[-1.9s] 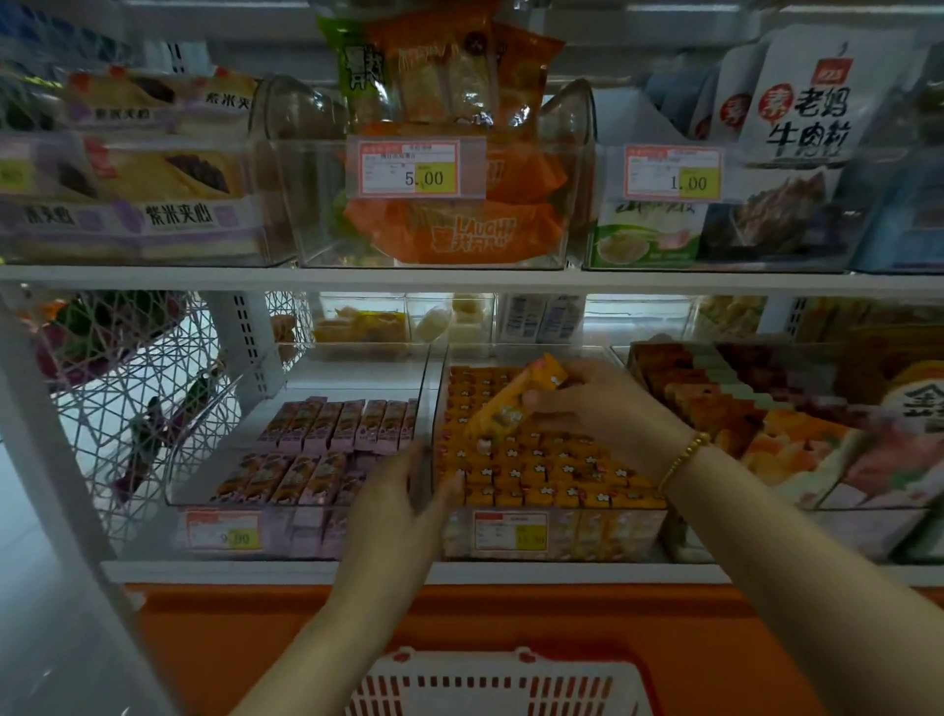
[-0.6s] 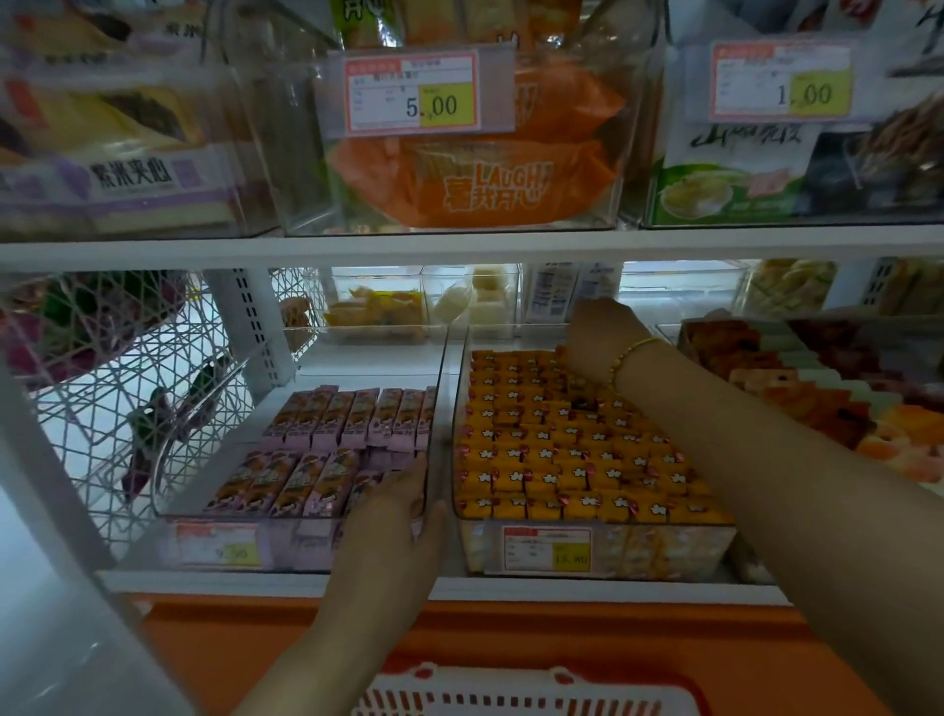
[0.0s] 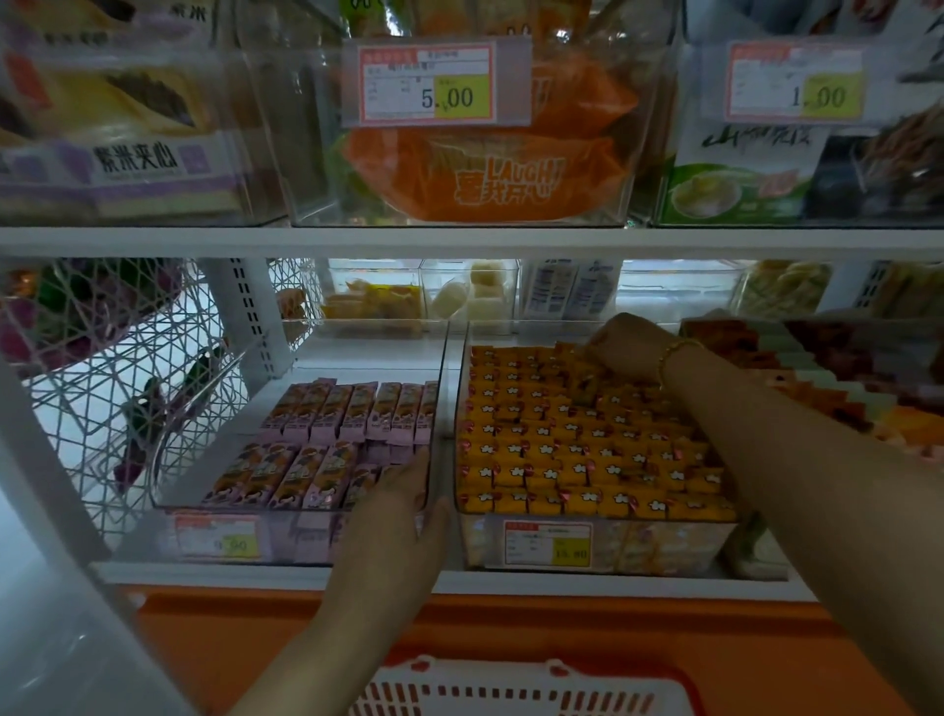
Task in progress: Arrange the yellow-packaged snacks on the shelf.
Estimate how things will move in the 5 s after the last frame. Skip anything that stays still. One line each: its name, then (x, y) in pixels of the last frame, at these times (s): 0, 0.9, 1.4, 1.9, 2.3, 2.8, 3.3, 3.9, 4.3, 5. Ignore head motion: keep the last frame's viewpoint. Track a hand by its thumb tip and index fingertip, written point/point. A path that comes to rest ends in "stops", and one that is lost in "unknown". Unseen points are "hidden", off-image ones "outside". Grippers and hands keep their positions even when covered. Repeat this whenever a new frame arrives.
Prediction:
yellow snack packet: hidden hidden (567, 373) (581, 356) (530, 427) (544, 453) (537, 446) (524, 485) (511, 494) (629, 354)
left hand: (451, 483)/(468, 447) (443, 489)/(463, 448) (437, 500)/(451, 446) (430, 511)/(427, 458) (495, 519)/(487, 488) (487, 538)/(509, 564) (474, 525)/(504, 546) (508, 548)/(578, 533) (529, 552)/(516, 527) (470, 486)/(458, 450)
right hand: (578, 352)/(593, 356) (570, 388)/(528, 381) (583, 369)/(565, 360) (621, 339)/(608, 319) (559, 357)/(548, 377) (589, 362)/(565, 384) (561, 390)/(543, 383) (557, 457)/(542, 422) (519, 397)/(505, 433) (611, 338)/(628, 326)

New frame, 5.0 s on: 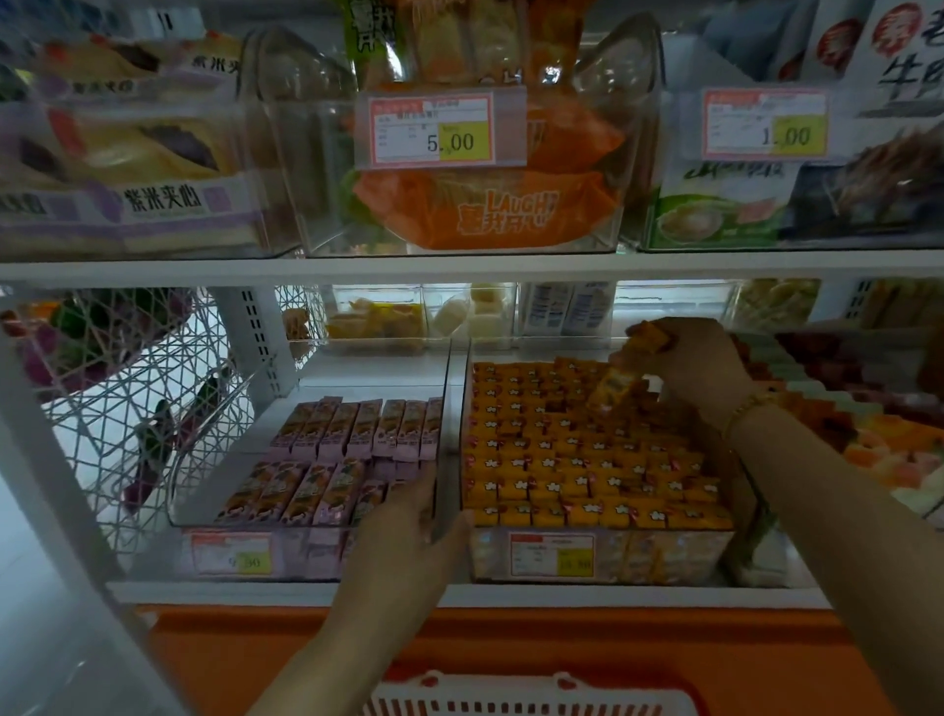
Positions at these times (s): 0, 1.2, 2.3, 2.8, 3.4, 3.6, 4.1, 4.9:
yellow snack packet: (625, 369) (558, 393) hidden hidden hidden hidden hidden hidden
yellow snack packet: hidden hidden hidden hidden (537, 382) (519, 396) (558, 456) (551, 462)
left hand: (476, 500)/(465, 465) (458, 500)/(432, 442) (461, 509)/(438, 447) (465, 516)/(467, 467) (470, 518)/(481, 473) (486, 486)/(433, 431) (521, 536)/(524, 539) (490, 497)/(564, 529)
right hand: (608, 354)/(624, 341) (561, 398)/(547, 390) (547, 378)/(531, 370) (509, 414)/(496, 375) (524, 389)/(524, 351) (515, 367)/(532, 333) (583, 368)/(589, 384) (601, 441)/(561, 416)

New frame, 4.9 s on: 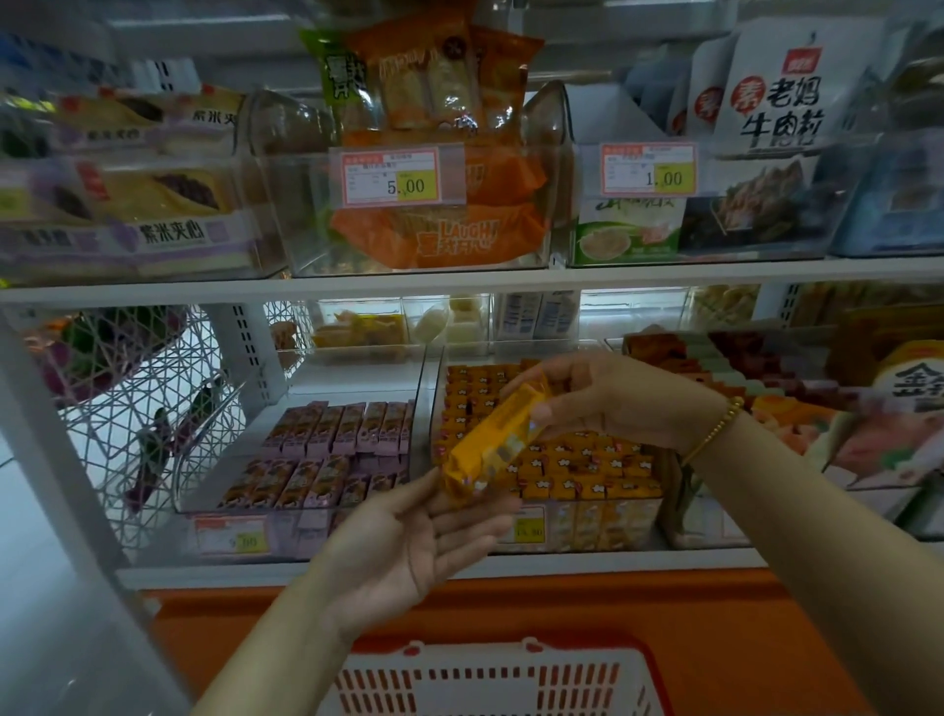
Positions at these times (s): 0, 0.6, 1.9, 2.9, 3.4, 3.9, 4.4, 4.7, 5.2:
yellow snack packet: (496, 438) (475, 453) (499, 371) (497, 395) hidden hidden hidden hidden hidden
yellow snack packet: hidden hidden hidden hidden hidden (483, 388) (466, 395) (473, 428) (501, 447)
left hand: (447, 468)/(506, 492) (486, 503)/(467, 477) (433, 476)/(443, 437) (432, 478)/(433, 456) (434, 481)/(445, 461) (432, 489)/(440, 470) (444, 461)/(422, 425) (474, 488)/(466, 470) (494, 521)/(480, 522)
right hand: (533, 419)/(505, 402) (499, 388)/(490, 406) (496, 367)/(491, 348) (495, 389)/(486, 389) (476, 399)/(459, 394) (492, 380)/(492, 377) (500, 341)/(506, 349) (509, 363)/(516, 378) (527, 385)/(529, 396)

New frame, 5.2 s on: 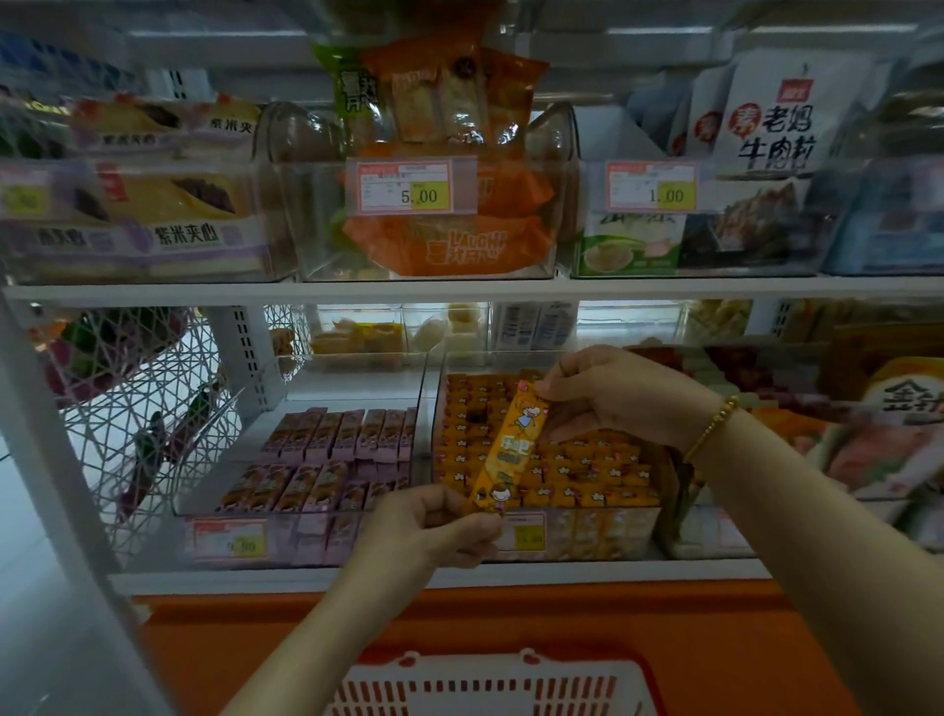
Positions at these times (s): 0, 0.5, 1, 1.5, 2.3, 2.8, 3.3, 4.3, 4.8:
yellow snack packet: (510, 449) (513, 456) (468, 583) outside outside hidden hidden hidden hidden
yellow snack packet: hidden hidden hidden hidden hidden hidden (453, 390) (478, 499) (442, 487)
left hand: (499, 524)/(484, 526) (489, 504)/(511, 520) (469, 655)/(441, 643) outside (394, 527)/(392, 506) (379, 531)/(370, 481) (376, 526)/(370, 473) (448, 562)/(459, 582) (368, 517)/(399, 530)
right hand: (532, 392)/(534, 402) (536, 399)/(530, 412) (507, 518)/(493, 534) outside (460, 528)/(463, 518) (471, 396)/(470, 393) (454, 377)/(457, 377) (508, 432)/(498, 447) (459, 475)/(441, 454)

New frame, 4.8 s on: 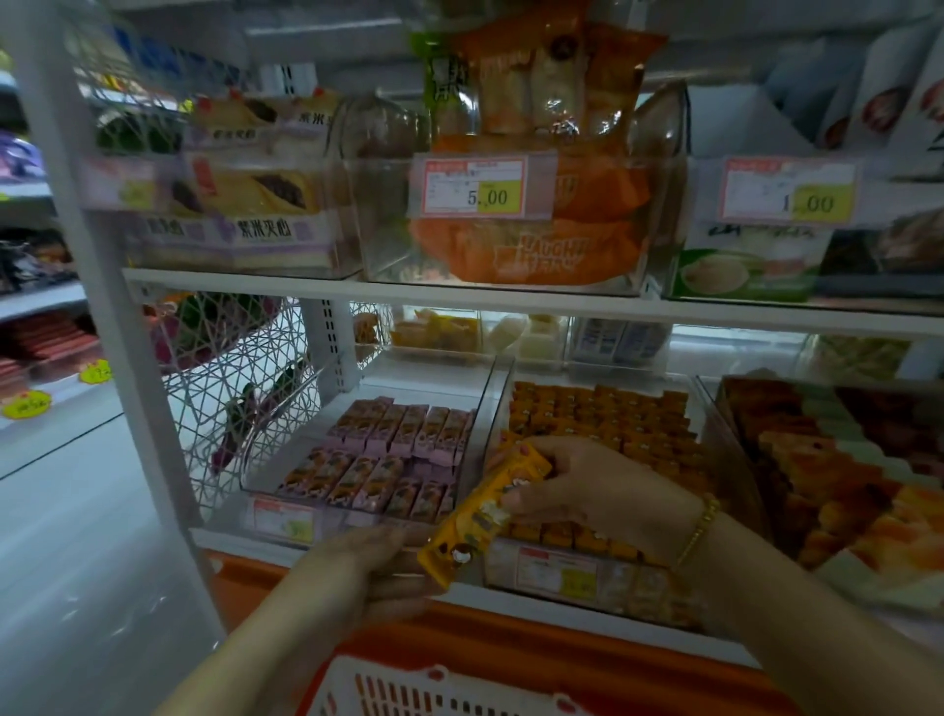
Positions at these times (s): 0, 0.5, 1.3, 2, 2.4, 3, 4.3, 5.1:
yellow snack packet: (484, 515) (483, 519) (557, 396) (545, 413) hidden hidden hidden hidden
yellow snack packet: hidden hidden hidden hidden hidden (523, 401) (496, 521) (475, 520)
left hand: (405, 532)/(435, 551) (431, 540)/(464, 534) (455, 513)/(446, 464) (457, 529)/(465, 479) (451, 529)/(461, 482) (444, 501)/(460, 471) (438, 545)/(455, 576) (476, 533)/(495, 549)
right hand: (502, 508)/(488, 479) (503, 508)/(485, 473) (563, 387)/(570, 369) (552, 426)/(544, 446) (518, 408)/(524, 417) (542, 381)/(534, 373) (529, 477)/(515, 481) (514, 461)/(505, 446)

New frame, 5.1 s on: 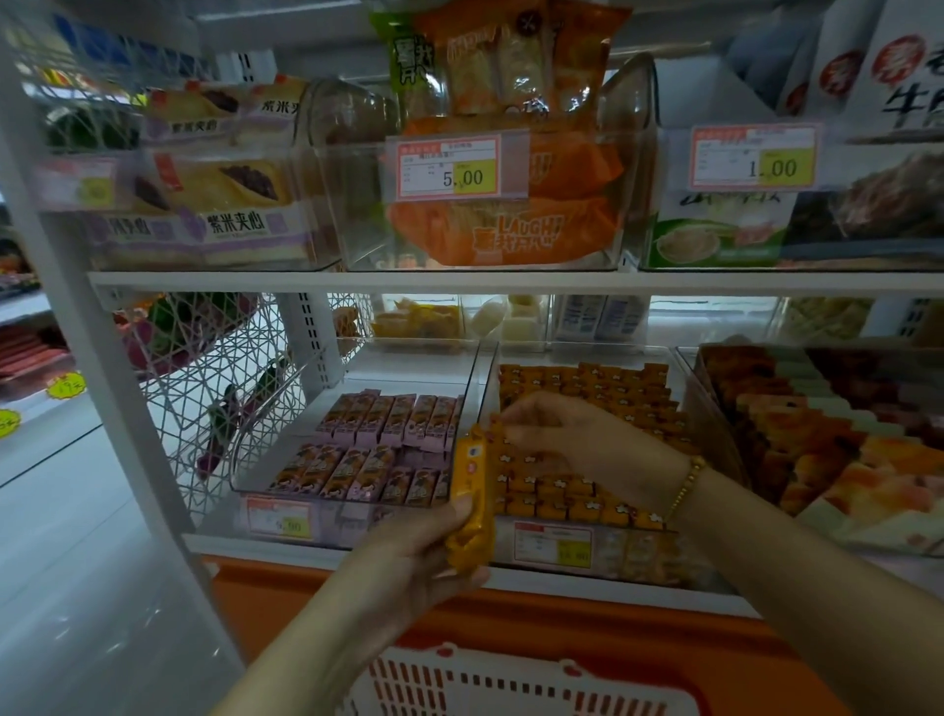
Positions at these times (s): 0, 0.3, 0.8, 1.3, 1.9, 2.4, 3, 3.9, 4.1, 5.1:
yellow snack packet: (470, 499) (479, 483) (553, 358) (511, 386) hidden hidden hidden hidden hidden hidden
yellow snack packet: hidden hidden hidden hidden hidden (513, 380) (488, 462) (480, 499) (477, 492) (479, 502)
left hand: (472, 511)/(492, 525) (495, 523)/(464, 501) (440, 504)/(446, 472) (439, 506)/(454, 487) (436, 505)/(450, 485) (432, 503)/(446, 484) (461, 531)/(469, 538) (454, 566)/(468, 574) (439, 555)/(464, 567) (437, 502)/(467, 510)
right hand: (505, 439)/(495, 426) (480, 468)/(484, 472) (559, 350)/(575, 332) (508, 388)/(511, 392) (530, 394)/(534, 388) (530, 375)/(526, 370) (524, 406)/(517, 420) (524, 434)/(518, 447) (529, 417)/(505, 434) (520, 492)/(503, 459)

